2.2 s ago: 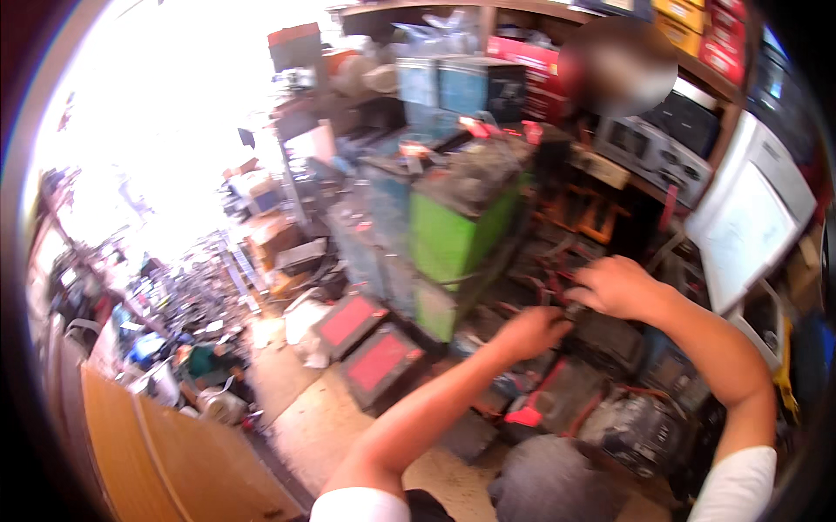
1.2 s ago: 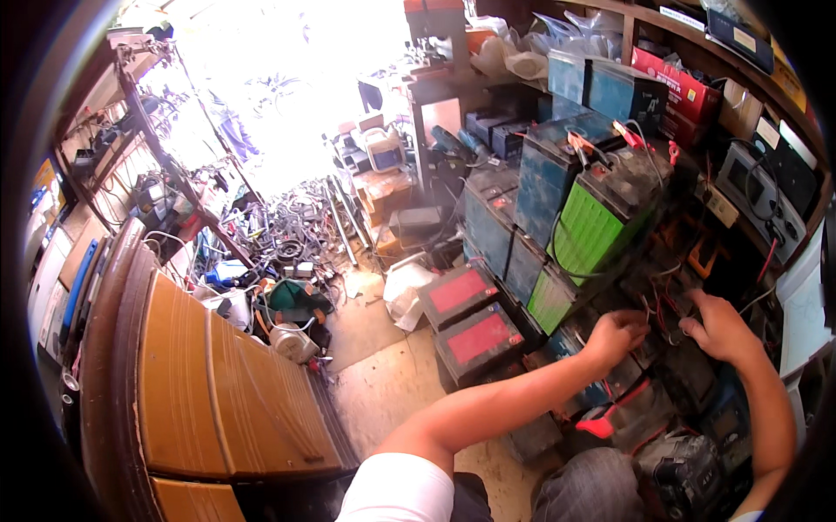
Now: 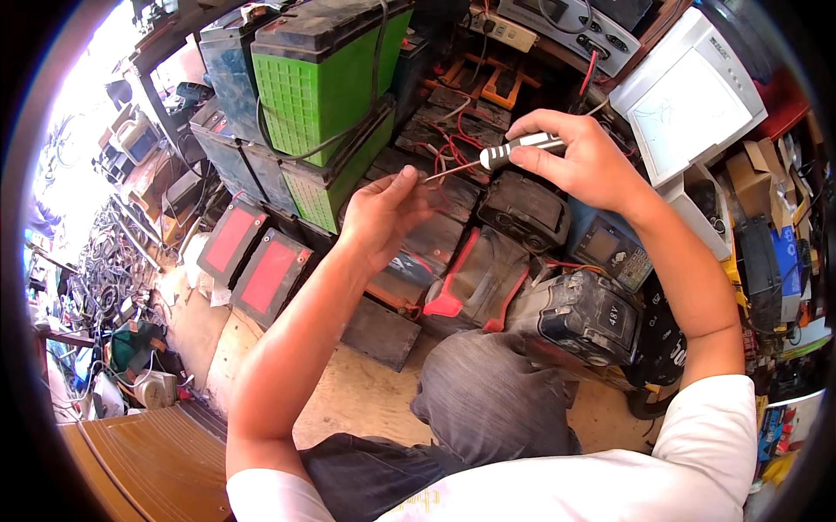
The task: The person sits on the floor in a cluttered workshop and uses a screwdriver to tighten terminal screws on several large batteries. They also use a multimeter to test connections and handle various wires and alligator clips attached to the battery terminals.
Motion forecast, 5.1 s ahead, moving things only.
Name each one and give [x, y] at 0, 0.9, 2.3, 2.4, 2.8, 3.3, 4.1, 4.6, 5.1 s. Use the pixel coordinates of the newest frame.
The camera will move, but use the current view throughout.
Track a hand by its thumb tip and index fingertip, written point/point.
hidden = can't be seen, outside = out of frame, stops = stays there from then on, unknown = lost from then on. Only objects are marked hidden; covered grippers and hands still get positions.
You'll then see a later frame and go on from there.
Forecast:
grey and white handled screwdriver: [503, 154] [514, 163] [636, 282] [635, 310] [661, 285] [704, 233] [534, 235] [479, 277] [489, 279]
short yellow jumper wire: hidden hidden [622, 273] [627, 309] [658, 307] [676, 195] [310, 360] hidden hidden
left hand: [409, 167]/[420, 178] [416, 170]/[422, 186] [407, 145]/[411, 162] [380, 156]/[383, 175] [386, 248]/[360, 242] [436, 265]/[427, 251] [400, 272]/[407, 253] [420, 303]/[420, 295] [441, 298]/[448, 267]
right hand: [516, 158]/[516, 142] [532, 177]/[522, 151] [644, 294]/[633, 270] [637, 323]/[630, 302] [659, 312]/[658, 285] [689, 179]/[677, 143] [458, 199]/[425, 187] [492, 284]/[461, 271] [496, 289]/[467, 274]

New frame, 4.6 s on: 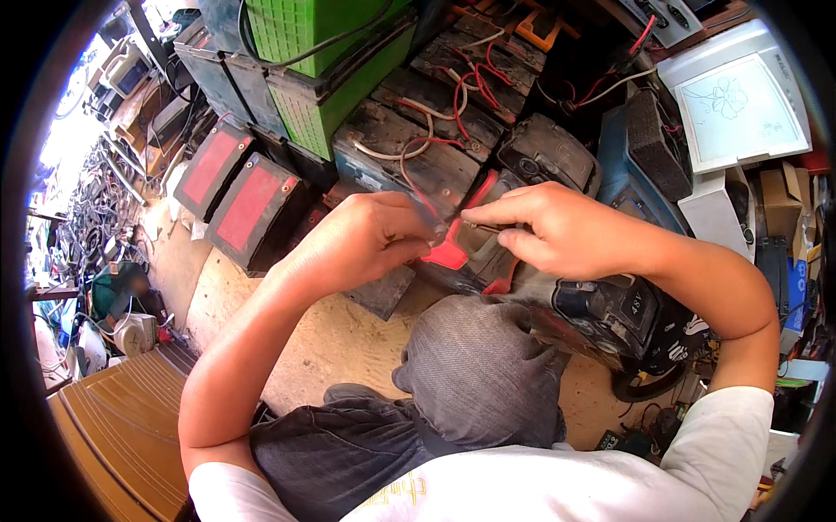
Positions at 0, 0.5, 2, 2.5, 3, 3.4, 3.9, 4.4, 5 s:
grey and white handled screwdriver: [494, 230] [506, 235] [569, 270] [566, 273] [584, 282] [583, 266] [577, 259] [561, 245] [543, 242]
left hand: [419, 251]/[421, 241] [444, 248]/[457, 213] [460, 234]/[474, 178] [458, 229]/[475, 177] [464, 199]/[461, 182] [469, 200]/[473, 188] [469, 204]/[477, 188] [454, 202]/[464, 182] [446, 198]/[461, 177]
right hand: [508, 241]/[472, 220] [513, 248]/[480, 223] [515, 234]/[476, 214] [511, 240]/[478, 221] [526, 241]/[492, 218] [530, 221]/[499, 197] [519, 217]/[497, 197] [506, 216]/[486, 197] [479, 216]/[474, 210]

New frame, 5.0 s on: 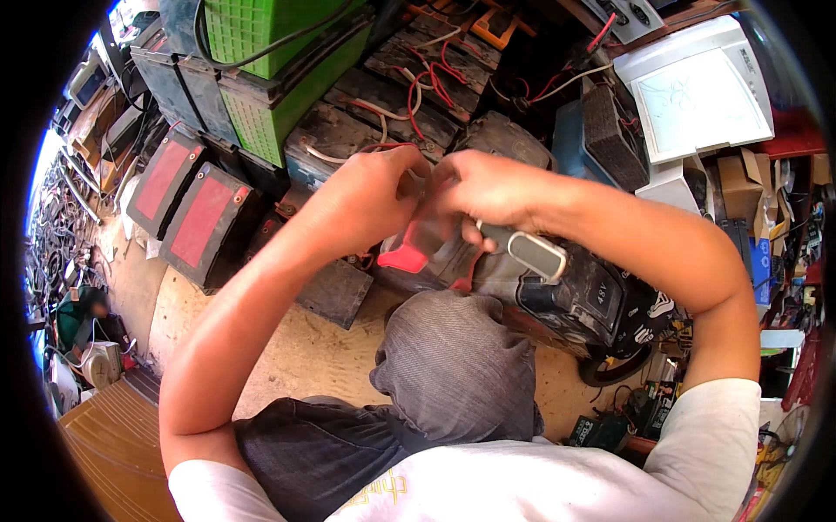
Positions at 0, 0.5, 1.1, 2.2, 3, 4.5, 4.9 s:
grey and white handled screwdriver: [503, 239] [491, 217] [476, 179] [452, 144] [456, 130] [448, 135] outside
left hand: [403, 200]/[417, 178] [378, 200]/[403, 172] [404, 204]/[406, 188] [412, 201]/[403, 173] [444, 175]/[447, 145] [419, 165]/[420, 142] unknown
right hand: [437, 217]/[431, 211] [431, 205]/[434, 221] [423, 193]/[430, 200] [446, 148]/[442, 114] [463, 153]/[471, 129] [452, 165]/[433, 125] outside

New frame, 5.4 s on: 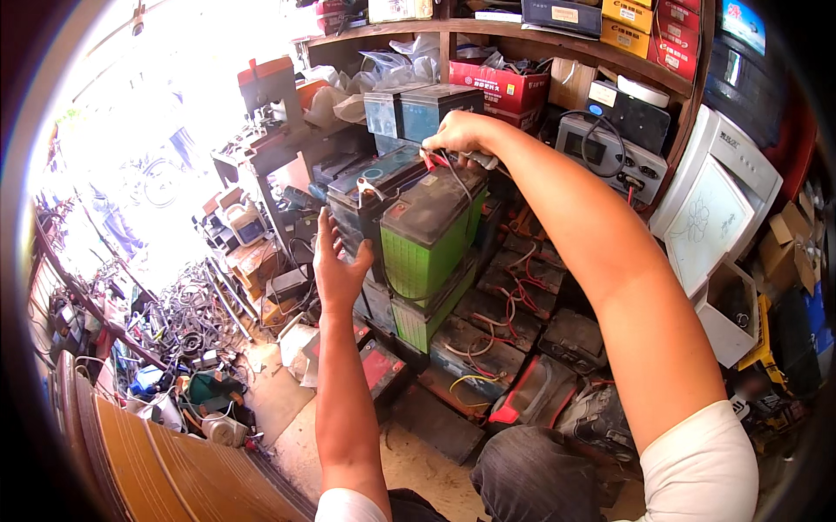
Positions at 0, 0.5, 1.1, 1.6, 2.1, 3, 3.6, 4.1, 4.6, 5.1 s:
grey and white handled screwdriver: [481, 158] [471, 153] [434, 158] [534, 160] [543, 194] [531, 210] [369, 332] [365, 322] [364, 322] [386, 369]
dark blue lead-acid battery: [366, 202] [374, 196] [318, 232] [317, 234] [317, 233] [316, 233] [317, 232] [320, 240] [318, 256] [312, 315]
black cable with red and black alligator clips: [434, 159] [435, 158] [392, 170] [374, 171] [370, 173] [367, 172] [373, 169] [374, 181] [355, 195] [310, 253]
left hand: [365, 244]/[321, 211] [381, 226]/[340, 212] [322, 249]/[271, 237] [316, 249]/[270, 238] [316, 249]/[268, 237] [318, 251]/[268, 241] [326, 252]/[273, 244] [339, 277]/[275, 264] [317, 239]/[292, 247] [317, 303]/[272, 273]
right hand: [426, 150]/[445, 155] [407, 150]/[429, 162] [409, 151]/[415, 153] [507, 126]/[508, 133] [517, 145]/[522, 166] [506, 173]/[507, 177] [357, 273]/[351, 298] [356, 264]/[349, 286] [350, 275]/[345, 284] [344, 330]/[346, 334]

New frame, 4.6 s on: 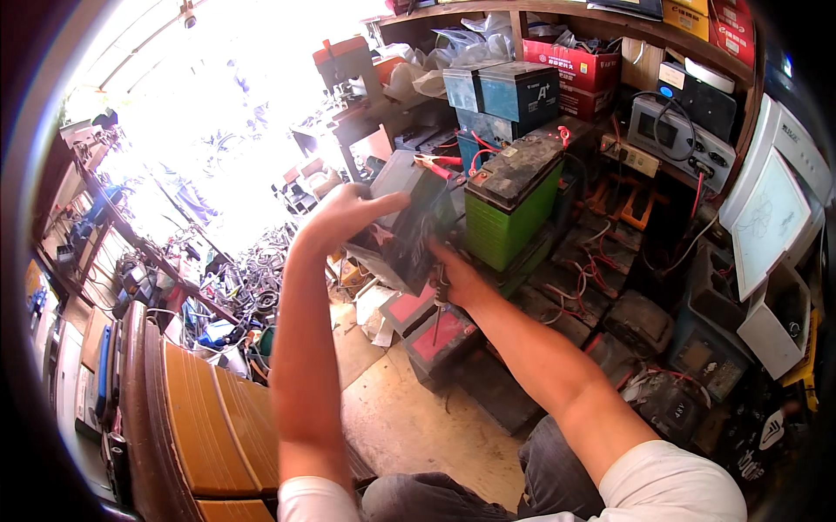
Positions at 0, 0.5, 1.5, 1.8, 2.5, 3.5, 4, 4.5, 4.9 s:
grey and white handled screwdriver: [441, 284] [458, 330] [552, 319] hidden hidden [594, 340] [600, 350] [566, 341] [567, 347]
short yellow jumper wire: [529, 351] [529, 351] [529, 351] [529, 351] hidden [528, 312] [542, 316] [514, 338] [496, 342]
dark blue lead-acid battery: [402, 219] [392, 272] [464, 351] [490, 375] [488, 367] [492, 373] [496, 373] [496, 372] [487, 383]
black cable with red and black alligator clips: [438, 164] [397, 218] [478, 381] [497, 403] [489, 412] [485, 418] [492, 416] [492, 419] [485, 434]
left hand: [402, 201]/[377, 209] [399, 261]/[357, 233] [453, 383]/[452, 320] [474, 403]/[486, 350] [497, 379]/[519, 371] [482, 389]/[497, 396] [482, 387]/[498, 393] [463, 370]/[488, 379] [463, 381]/[481, 379]
right hand: [431, 238]/[426, 247] [422, 289]/[424, 294] [545, 350]/[534, 327] [566, 350]/[558, 335] [547, 362]/[534, 357] [537, 321]/[549, 336] [557, 336]/[559, 346] [515, 364]/[521, 362] [520, 370]/[529, 364]

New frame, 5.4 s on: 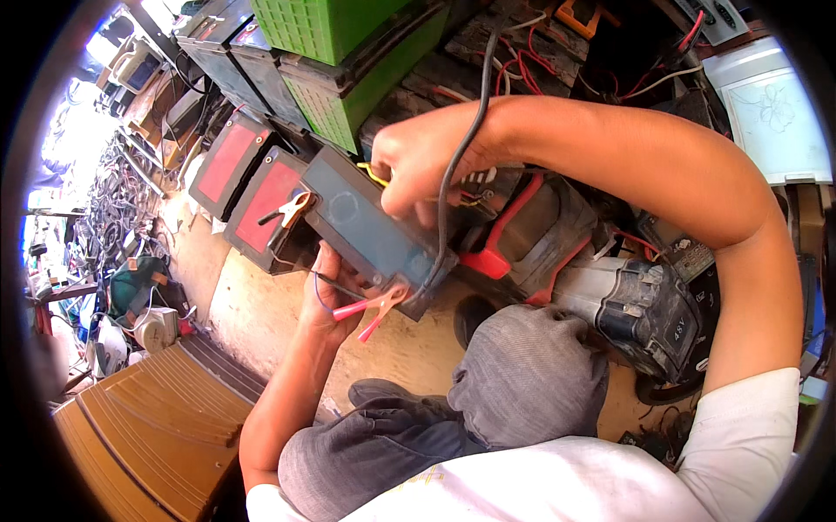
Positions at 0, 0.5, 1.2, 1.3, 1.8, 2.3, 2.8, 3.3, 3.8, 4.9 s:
grey and white handled screwdriver: [478, 176] [467, 188] [507, 167] [508, 168] [512, 173] [498, 172] [492, 170] [503, 172] [480, 163] [611, 206]
short yellow jumper wire: [374, 175] [348, 192] [400, 165] [400, 154] [396, 158] [391, 169] [389, 175] [388, 179] [376, 167] [554, 162]
dark blue lead-acid battery: [372, 232] [350, 251] [368, 219] [372, 213] [376, 211] [368, 224] [361, 226] [365, 232] [352, 240] [366, 247]
black cable with red and black alligator clips: [379, 305] [360, 319] [375, 282] [378, 284] [387, 283] [362, 302] [354, 301] [376, 300] [349, 304] [358, 296]
left hand: [323, 240]/[353, 225] [308, 252]/[342, 241] [322, 220]/[334, 219] [317, 223]/[336, 219] [418, 302]/[349, 217] [380, 299]/[320, 219] [316, 231]/[278, 158] [309, 239]/[283, 177] [294, 238]/[268, 179] [325, 321]/[314, 285]
right hand: [398, 216]/[414, 208] [386, 229]/[405, 221] [416, 195]/[398, 182] [423, 184]/[402, 176] [431, 210]/[452, 199] [408, 208]/[419, 201] [409, 212]/[421, 199] [417, 219]/[428, 202] [387, 193]/[399, 191] [563, 138]/[547, 160]

